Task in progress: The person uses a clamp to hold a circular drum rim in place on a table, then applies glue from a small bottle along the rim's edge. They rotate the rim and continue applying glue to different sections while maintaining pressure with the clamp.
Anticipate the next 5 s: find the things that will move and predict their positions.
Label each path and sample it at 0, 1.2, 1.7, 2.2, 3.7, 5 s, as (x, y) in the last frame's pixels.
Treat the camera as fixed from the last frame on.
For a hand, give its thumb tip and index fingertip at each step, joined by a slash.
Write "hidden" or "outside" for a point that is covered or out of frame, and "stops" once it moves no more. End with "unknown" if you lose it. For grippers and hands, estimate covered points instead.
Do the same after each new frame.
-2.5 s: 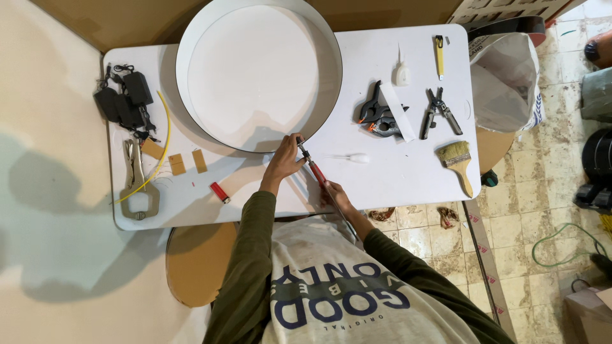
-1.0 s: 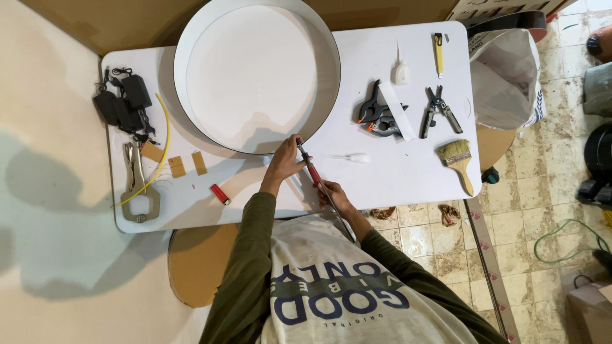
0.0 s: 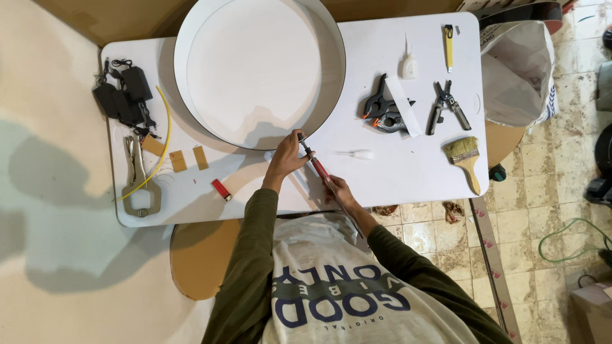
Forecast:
left hand: (311, 158)/(303, 137) (311, 158)/(302, 135) (310, 156)/(301, 134) (309, 157)/(301, 135) (295, 159)/(289, 143) (295, 166)/(286, 142)
right hand: (324, 177)/(320, 182) (328, 171)/(319, 182) (325, 170)/(319, 183) (318, 177)/(321, 184) (388, 184)/(380, 182) (365, 157)/(368, 148)

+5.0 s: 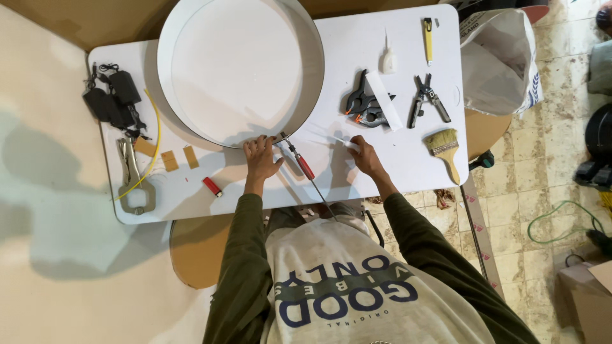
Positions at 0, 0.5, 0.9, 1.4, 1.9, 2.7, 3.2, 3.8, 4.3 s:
small slim glue bottle with needle tip: (350, 144) (324, 151) (309, 157) (309, 156) stops
left hand: (282, 161)/(273, 138) (282, 154)/(272, 144) (268, 126)/(272, 135) (273, 129)/(271, 138) stops
right hand: (349, 151)/(351, 142) (324, 155)/(322, 147) (307, 161)/(308, 150) stops

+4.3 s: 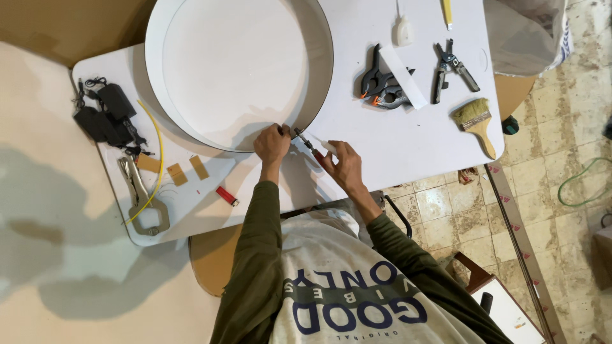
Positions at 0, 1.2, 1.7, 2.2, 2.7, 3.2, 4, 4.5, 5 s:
red-handled bar clamp: (317, 154) (317, 154) (317, 154) (367, 131) (368, 132) (348, 135) (347, 129) (345, 124) (344, 125)
small slim glue bottle with needle tip: (328, 146) (351, 143) (364, 126) (356, 127) (371, 132) (372, 125) stops
left hand: (283, 126)/(282, 138) (296, 131)/(296, 130) (302, 131)/(297, 126) (319, 136)/(304, 120) (325, 138)/(310, 110) stops
right hand: (329, 153)/(329, 142) (350, 149)/(350, 138) (363, 130)/(361, 120) (356, 133)/(354, 123) (369, 135)/(372, 129) (344, 150)/(343, 153) (345, 144)/(341, 160) (344, 144)/(339, 159) (342, 149)/(340, 160)

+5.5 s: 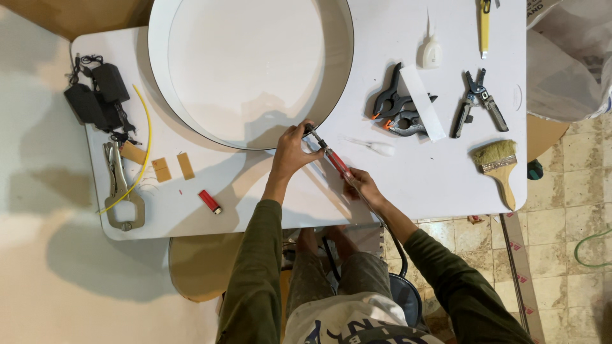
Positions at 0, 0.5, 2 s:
right hand: (345, 173)/(341, 181) (341, 175)/(343, 184) (350, 160)/(346, 176)

